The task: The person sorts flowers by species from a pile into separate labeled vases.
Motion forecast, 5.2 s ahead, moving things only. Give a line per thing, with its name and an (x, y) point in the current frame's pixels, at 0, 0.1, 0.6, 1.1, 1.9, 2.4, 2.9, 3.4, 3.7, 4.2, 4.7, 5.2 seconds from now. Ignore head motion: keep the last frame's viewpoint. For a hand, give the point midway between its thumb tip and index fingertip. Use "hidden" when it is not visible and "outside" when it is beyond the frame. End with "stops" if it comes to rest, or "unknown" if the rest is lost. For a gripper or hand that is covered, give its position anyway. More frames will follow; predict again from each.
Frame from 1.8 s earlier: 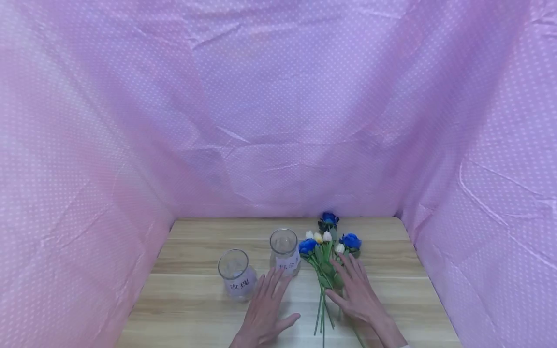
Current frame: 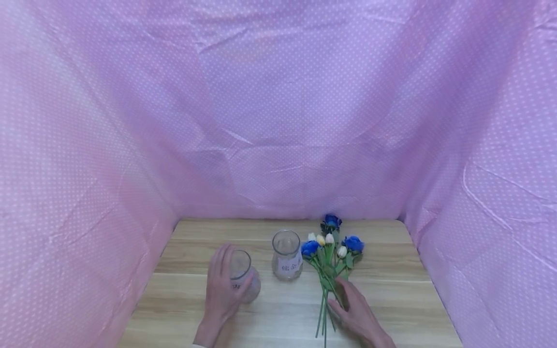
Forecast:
blue rose with leafy stem: (321, 270) (321, 270) (321, 270) (321, 270) (321, 269) (322, 269) (324, 265) (329, 255) (329, 245) (323, 231) (311, 221) (293, 211)
left hand: (239, 263) (237, 262) (232, 265) stops
right hand: (331, 291) (331, 292) (331, 296) (332, 301) (333, 303) (335, 302) (337, 299) (339, 290) (339, 282) (330, 268) (316, 256) (299, 246)

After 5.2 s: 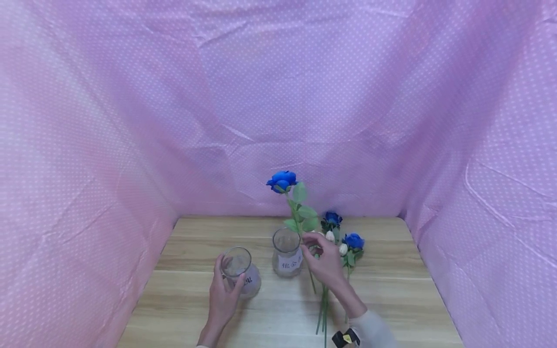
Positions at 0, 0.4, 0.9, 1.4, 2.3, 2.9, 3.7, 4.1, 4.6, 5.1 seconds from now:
blue rose with leafy stem: (293, 209) (281, 201) (270, 186) (259, 175) (245, 178) (239, 194) (232, 213) (234, 218) (236, 219) (235, 225)
right hand: (299, 244) (285, 236) (270, 221) (257, 209) (240, 211) (237, 226) (236, 243) (236, 247) (239, 249) (240, 253)

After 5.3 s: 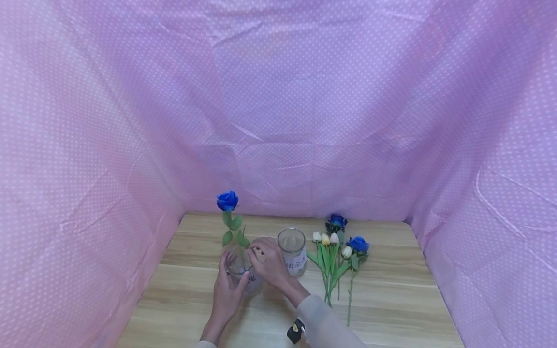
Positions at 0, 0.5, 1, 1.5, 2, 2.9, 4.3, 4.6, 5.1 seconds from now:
right hand: (246, 252) (249, 253) (259, 254) (287, 259) (325, 267) (352, 279) stops

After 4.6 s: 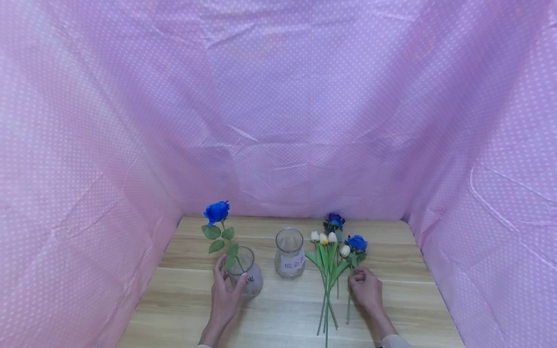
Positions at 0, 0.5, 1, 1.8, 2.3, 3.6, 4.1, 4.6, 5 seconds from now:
blue rose with leafy stem: (353, 260) (354, 259) (357, 245) (341, 227) (326, 218) (279, 203) (264, 199) (256, 194) (250, 199)
right hand: (351, 278) (352, 277) (354, 265) (337, 248) (320, 239) (273, 225) (259, 220) (250, 215) (244, 219)

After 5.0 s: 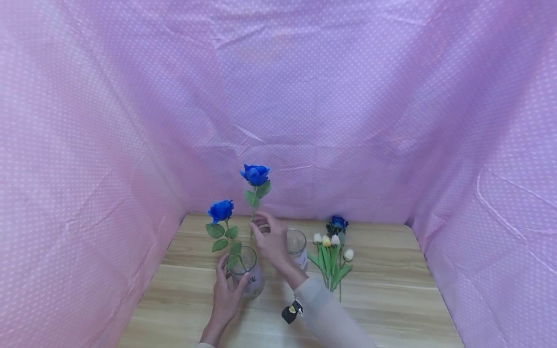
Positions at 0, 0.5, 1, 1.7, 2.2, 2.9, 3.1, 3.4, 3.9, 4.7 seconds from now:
blue rose with leafy stem: (255, 200) (252, 213) (249, 225) (247, 234) stops
left hand: (234, 265) (234, 265) (233, 265) (233, 264) (233, 264) (233, 264) (233, 264) (233, 264) (234, 264) (215, 259)
right hand: (249, 221) (246, 233) (245, 244) (246, 251) (247, 253) (263, 255) (275, 255) (296, 254) (320, 264) (335, 279)

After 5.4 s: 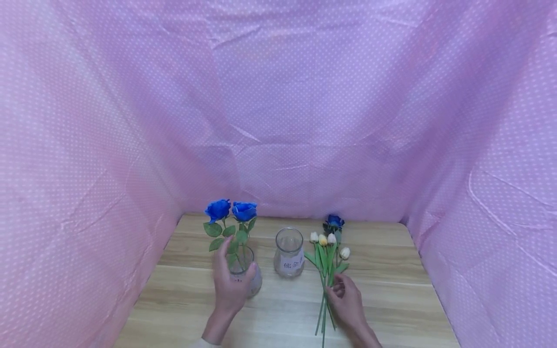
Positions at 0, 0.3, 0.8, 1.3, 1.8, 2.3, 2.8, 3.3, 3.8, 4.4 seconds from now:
white tulip with green stem: (330, 262) (330, 262) (330, 262) (330, 260) (331, 261) (333, 261) (335, 256) (336, 246) (333, 228) (328, 204)
left hand: (239, 252) (258, 253) (277, 252) (282, 248) (280, 243) stops
right hand: (329, 285) (328, 286) (325, 288) (326, 289) (329, 288) (330, 286) (332, 282) (331, 269) (327, 252) (318, 224)

